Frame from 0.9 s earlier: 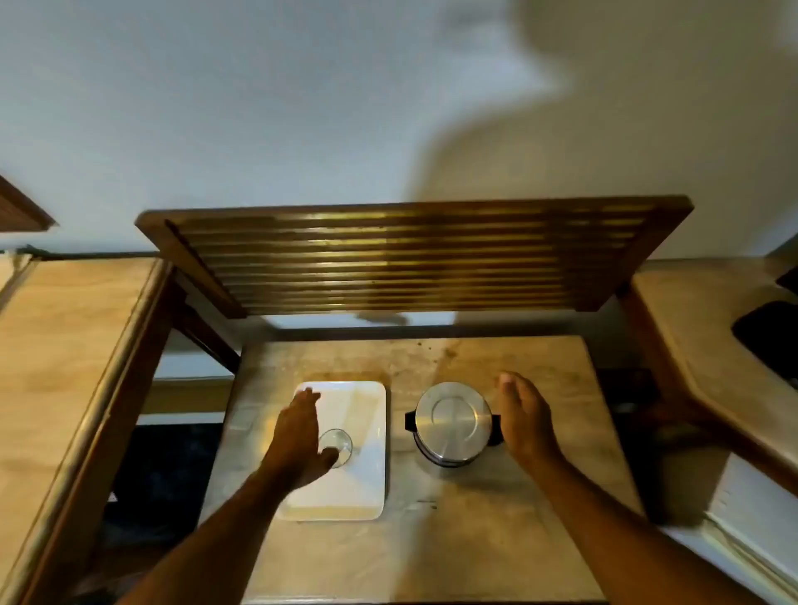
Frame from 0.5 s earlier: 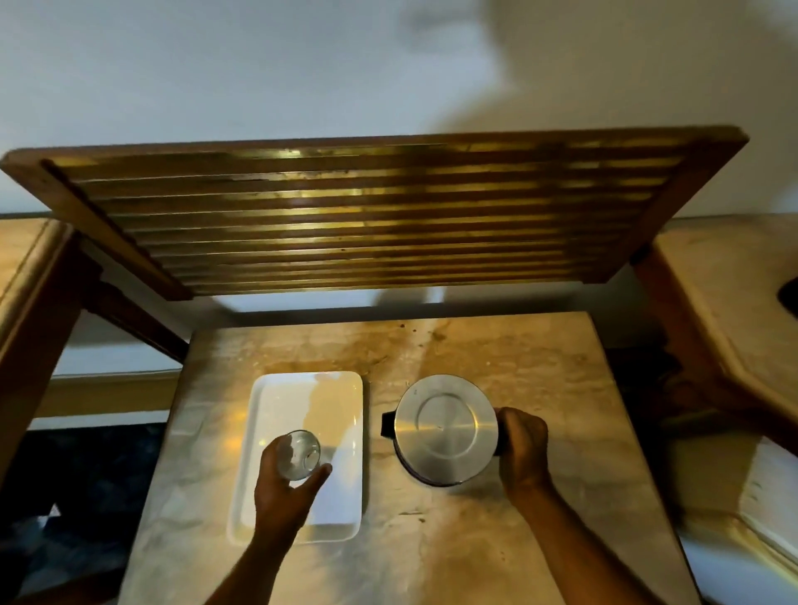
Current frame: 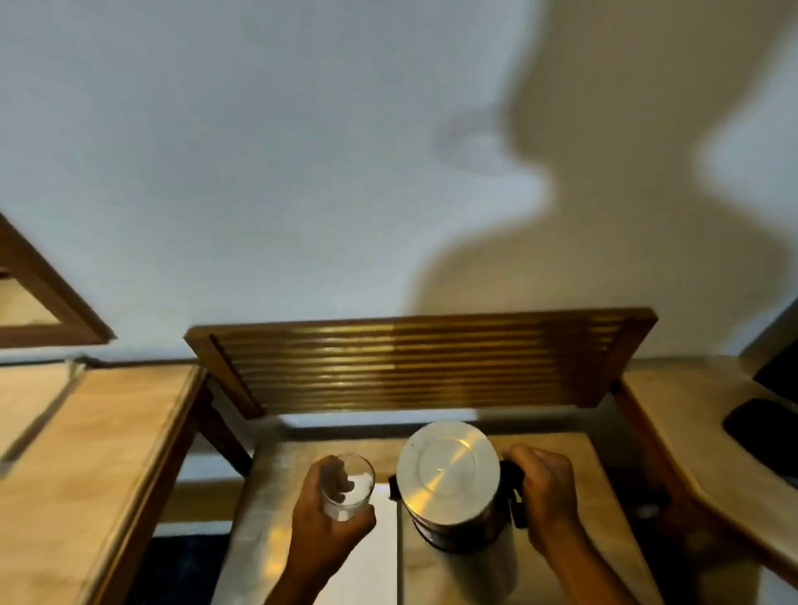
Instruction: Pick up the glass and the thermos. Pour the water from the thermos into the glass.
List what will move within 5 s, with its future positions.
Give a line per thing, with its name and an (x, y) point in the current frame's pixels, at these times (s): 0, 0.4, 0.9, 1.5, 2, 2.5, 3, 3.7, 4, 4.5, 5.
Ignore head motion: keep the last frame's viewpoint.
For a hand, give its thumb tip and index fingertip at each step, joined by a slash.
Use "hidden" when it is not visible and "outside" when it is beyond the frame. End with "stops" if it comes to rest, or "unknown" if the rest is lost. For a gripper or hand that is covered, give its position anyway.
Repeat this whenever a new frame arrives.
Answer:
clear drinking glass: (347, 490) (292, 411) (235, 364) (265, 319) (279, 303) (287, 298) (309, 296) (285, 234) (287, 237) (282, 245) (285, 253)
steel thermos with blue band: (460, 509) (568, 358) hidden hidden hidden hidden hidden hidden hidden hidden hidden
left hand: (374, 517)/(352, 469) (363, 418)/(331, 350) (352, 362)/(278, 219) (368, 310)/(310, 168) (378, 299)/(319, 157) (380, 296)/(329, 181) (397, 296)/(348, 193) (367, 228)/(320, 122) (375, 237)/(323, 130) (370, 245)/(321, 137) (372, 252)/(324, 142)
right hand: (506, 455)/(509, 483) (509, 91)/(510, 164) outside unknown

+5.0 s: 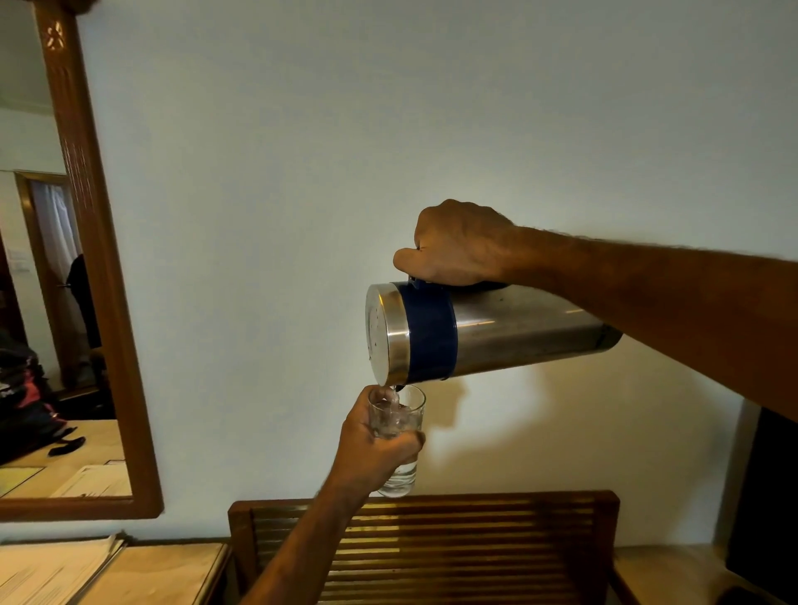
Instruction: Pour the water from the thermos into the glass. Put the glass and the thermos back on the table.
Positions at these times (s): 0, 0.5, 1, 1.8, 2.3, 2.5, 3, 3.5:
clear drinking glass: (397, 442) (392, 441) (397, 443) (383, 444) (380, 545) outside outside outside
steel thermos with blue band: (489, 328) (485, 337) (496, 341) (485, 393) (457, 568) outside outside outside
left hand: (424, 442)/(404, 397) (420, 441)/(399, 393) (423, 444)/(403, 396) (409, 448)/(393, 404) (402, 567)/(384, 515) outside/(368, 594) outside outside
right hand: (406, 260)/(442, 267) (405, 270)/(440, 277) (422, 273)/(458, 282) (473, 296)/(481, 330) (508, 506)/(496, 523) outside outside outside

